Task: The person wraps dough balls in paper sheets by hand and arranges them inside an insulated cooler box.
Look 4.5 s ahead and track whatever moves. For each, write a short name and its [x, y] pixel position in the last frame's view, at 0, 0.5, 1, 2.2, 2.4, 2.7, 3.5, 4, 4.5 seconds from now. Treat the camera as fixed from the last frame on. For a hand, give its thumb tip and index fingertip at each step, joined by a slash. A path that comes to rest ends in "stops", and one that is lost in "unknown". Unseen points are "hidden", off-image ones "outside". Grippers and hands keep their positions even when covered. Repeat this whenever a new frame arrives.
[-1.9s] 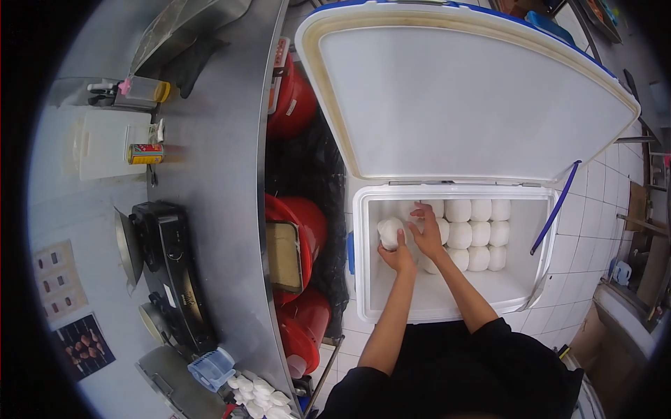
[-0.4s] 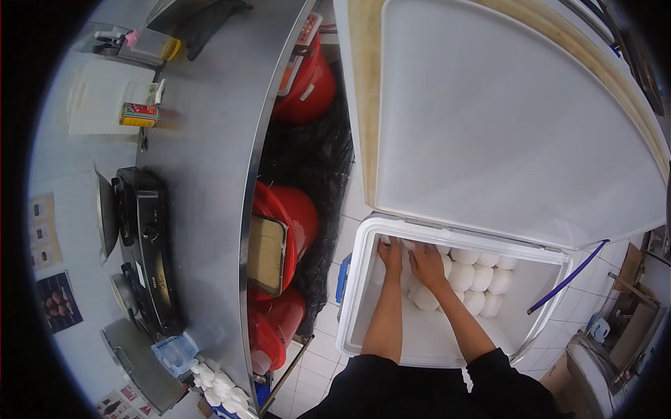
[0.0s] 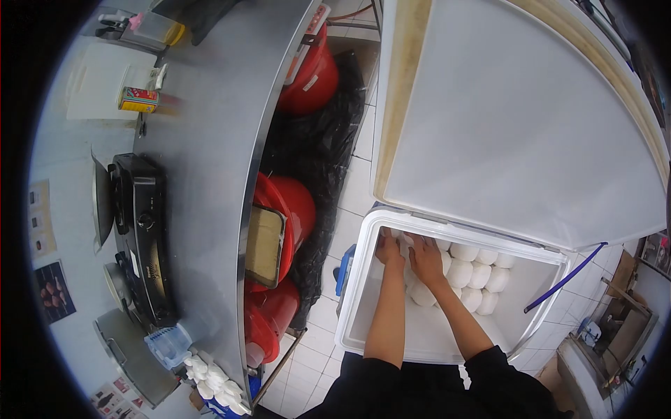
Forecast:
paper-wrapped white dough ball: [390, 236] [391, 235] hidden hidden hidden [403, 241] stops
paper-wrapped white dough ball: hidden hidden hidden [239, 383] [244, 384] [239, 387] [397, 281] [403, 257] [409, 256]
paper-wrapped white dough ball: hidden hidden hidden [220, 371] [230, 363] [231, 355] [410, 287] [427, 291] [427, 291]
left hand: [385, 227]/[383, 230] [394, 227]/[389, 230] [391, 260]/[396, 262] [232, 384]/[242, 384] [239, 385]/[245, 387] [227, 387]/[230, 374] [415, 280]/[398, 269] [409, 249]/[388, 242] [419, 265]/[408, 249]
right hand: [411, 250]/[412, 234] [414, 252]/[413, 235] [383, 237]/[380, 228] [224, 382]/[205, 372] [234, 375]/[212, 362] [233, 376]/[222, 354] [400, 290]/[419, 279] [448, 291]/[459, 280] [438, 288]/[452, 269]

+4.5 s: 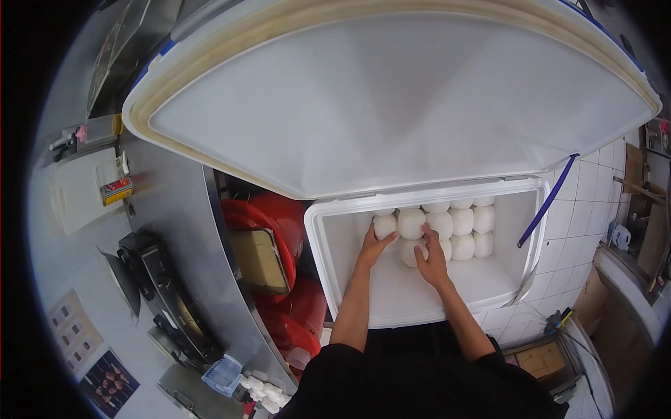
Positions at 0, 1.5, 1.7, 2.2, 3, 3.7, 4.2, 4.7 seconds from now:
paper-wrapped white dough ball: hidden [293, 397] [291, 397] [286, 392] [324, 381] [467, 240] [478, 248] [473, 247]
paper-wrapped white dough ball: [275, 396] [275, 396] [275, 396] [272, 396] [270, 373] [386, 260] [387, 250] [390, 251]
paper-wrapped white dough ball: hidden [271, 388] [275, 386] [290, 379] [350, 344] hidden hidden hidden
left hand: [396, 232]/[384, 219] [288, 400]/[303, 397] [287, 396]/[299, 393] [270, 399]/[269, 398] [265, 371]/[259, 370] [403, 255]/[391, 254] [400, 248]/[376, 236] [400, 248]/[385, 242]
right hand: [417, 249]/[425, 226] [285, 404]/[272, 403] [296, 399]/[280, 399] [290, 386]/[282, 391] [321, 381]/[314, 357] [458, 246]/[467, 227] [470, 252]/[479, 235] [466, 251]/[475, 233]

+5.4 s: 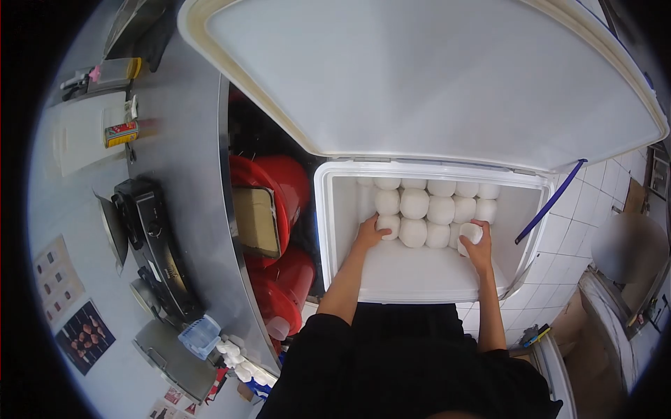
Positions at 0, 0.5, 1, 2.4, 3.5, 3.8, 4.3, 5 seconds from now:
paper-wrapped white dough ball: [471, 235] [470, 236] [439, 236] [363, 199] stops
left hand: [393, 234]/[381, 213] [393, 200]/[375, 188] [392, 204]/[371, 193] [376, 198]/[361, 206] [372, 208]/[366, 204] [368, 203]/[364, 202] [370, 198]/[365, 205] [367, 189]/[373, 195]
right hand: [463, 239]/[473, 224] [463, 239]/[473, 223] [437, 243]/[441, 220] [461, 227]/[460, 214] [360, 205]/[358, 181] [359, 197]/[361, 182] [367, 199]/[363, 187] [460, 225]/[460, 217]

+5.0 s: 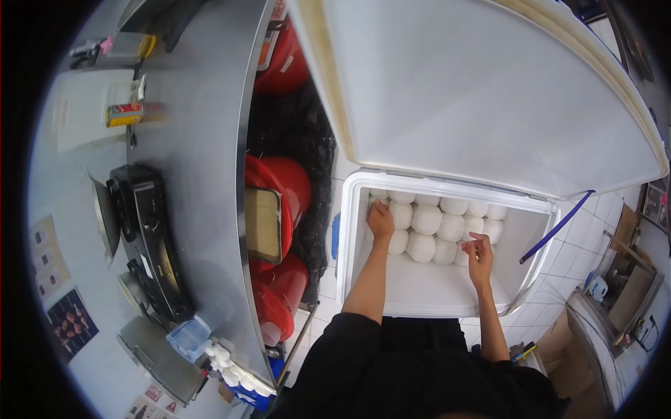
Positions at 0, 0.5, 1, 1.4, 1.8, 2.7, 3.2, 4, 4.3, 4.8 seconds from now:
paper-wrapped white dough ball: hidden hidden hidden hidden [250, 410] [255, 404] [226, 382] [390, 306] [393, 258] [397, 285]
paper-wrapped white dough ball: hidden hidden hidden hidden [215, 369] [247, 368] [245, 378] [426, 304] [476, 269] [456, 245]
left hand: [379, 201]/[385, 208] [379, 198]/[383, 210] [389, 222]/[387, 228] [380, 275]/[386, 265] [240, 379]/[241, 371] [254, 392]/[259, 393] [234, 353]/[232, 341] [398, 275]/[386, 256] [396, 255]/[383, 240] [408, 284]/[387, 269]
right hand: [471, 243]/[472, 236] [474, 248]/[475, 241] [394, 222]/[391, 203] [400, 217]/[396, 202] [265, 313]/[255, 304] [261, 366]/[243, 365] [247, 377]/[241, 363] [409, 310]/[428, 275] [462, 271]/[478, 252] [437, 248]/[466, 225]

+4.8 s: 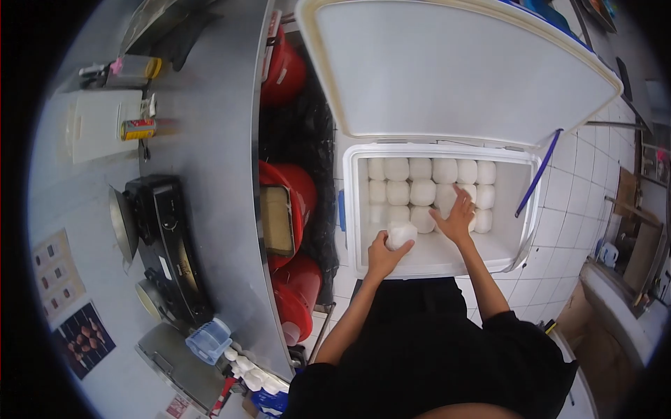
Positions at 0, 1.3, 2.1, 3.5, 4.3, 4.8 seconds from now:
paper-wrapped white dough ball: [399, 236] [376, 213] stops
paper-wrapped white dough ball: [451, 206] [440, 202] [440, 202] [449, 200] [401, 209] [400, 221]
left hand: [412, 243]/[391, 235] [341, 239]/[341, 231] [343, 238]/[342, 230] [386, 244]/[387, 232] [379, 203]/[392, 211] [393, 210]/[390, 212]
right hand: [434, 212]/[456, 187] [383, 227]/[373, 210] [380, 215]/[376, 208] [439, 217]/[447, 192] [388, 212]/[397, 199] [399, 224]/[395, 206]

